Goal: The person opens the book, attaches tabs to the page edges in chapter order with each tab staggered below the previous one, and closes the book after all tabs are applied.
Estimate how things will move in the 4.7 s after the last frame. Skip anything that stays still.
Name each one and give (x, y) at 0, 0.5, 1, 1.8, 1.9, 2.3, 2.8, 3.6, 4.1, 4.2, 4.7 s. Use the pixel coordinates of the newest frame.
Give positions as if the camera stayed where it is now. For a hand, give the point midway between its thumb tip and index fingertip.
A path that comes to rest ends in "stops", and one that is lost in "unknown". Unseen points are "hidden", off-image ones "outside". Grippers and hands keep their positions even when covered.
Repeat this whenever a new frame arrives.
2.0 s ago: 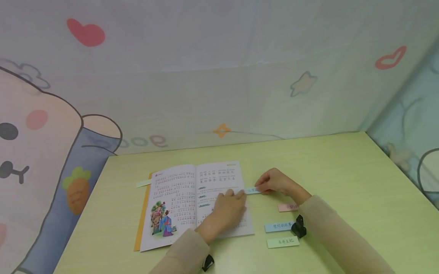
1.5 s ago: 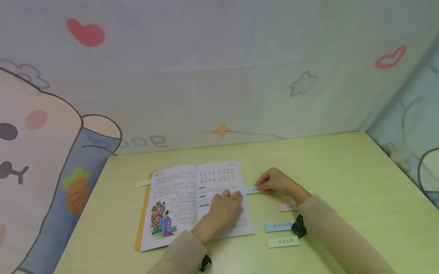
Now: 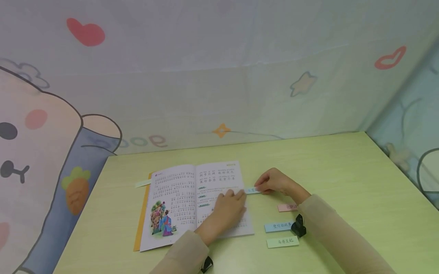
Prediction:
left hand: (243, 196) (239, 197) (241, 192) (235, 197) (235, 197) (233, 210) (228, 222) stops
right hand: (253, 185) (253, 184) (253, 185) (252, 185) (252, 185) (254, 183) (258, 188) (247, 205) stops

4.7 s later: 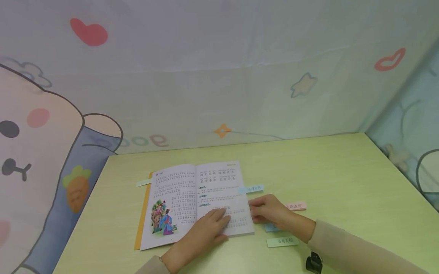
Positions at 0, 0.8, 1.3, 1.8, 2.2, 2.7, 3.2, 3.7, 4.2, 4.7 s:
blue sticky tab: (251, 189) (250, 183) (245, 180) (239, 177) (222, 169) (178, 168) (144, 178) (138, 200) (139, 207) (139, 207)
left hand: (227, 222) (238, 209) (243, 200) (229, 202) (213, 198) (180, 199) (150, 205) (146, 220) (147, 223) (160, 214)
right hand: (246, 204) (243, 196) (241, 194) (237, 195) (227, 197) (208, 203) (194, 209) (188, 216) (187, 222) (187, 224)

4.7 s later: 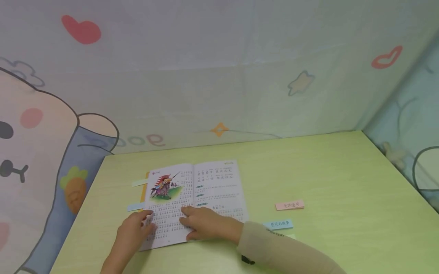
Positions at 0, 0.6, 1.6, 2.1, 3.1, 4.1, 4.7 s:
left hand: (157, 214) (193, 186) (193, 184) (194, 179) stops
right hand: (184, 225) (184, 224) (188, 215) unknown

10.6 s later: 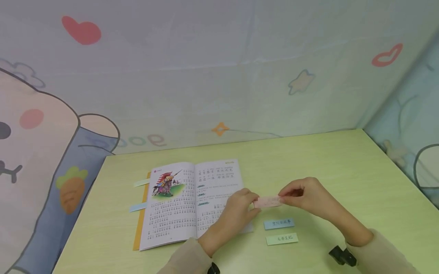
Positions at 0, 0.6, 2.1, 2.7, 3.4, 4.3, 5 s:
pink sticky tab: (268, 201) (276, 191) (258, 205) (257, 208) stops
pink sticky tab pad: (267, 204) (278, 207) (277, 213) stops
left hand: (256, 200) (266, 202) (229, 205) (240, 212) (243, 215) (239, 214) (244, 208)
right hand: (274, 196) (278, 188) (261, 199) (256, 201) stops

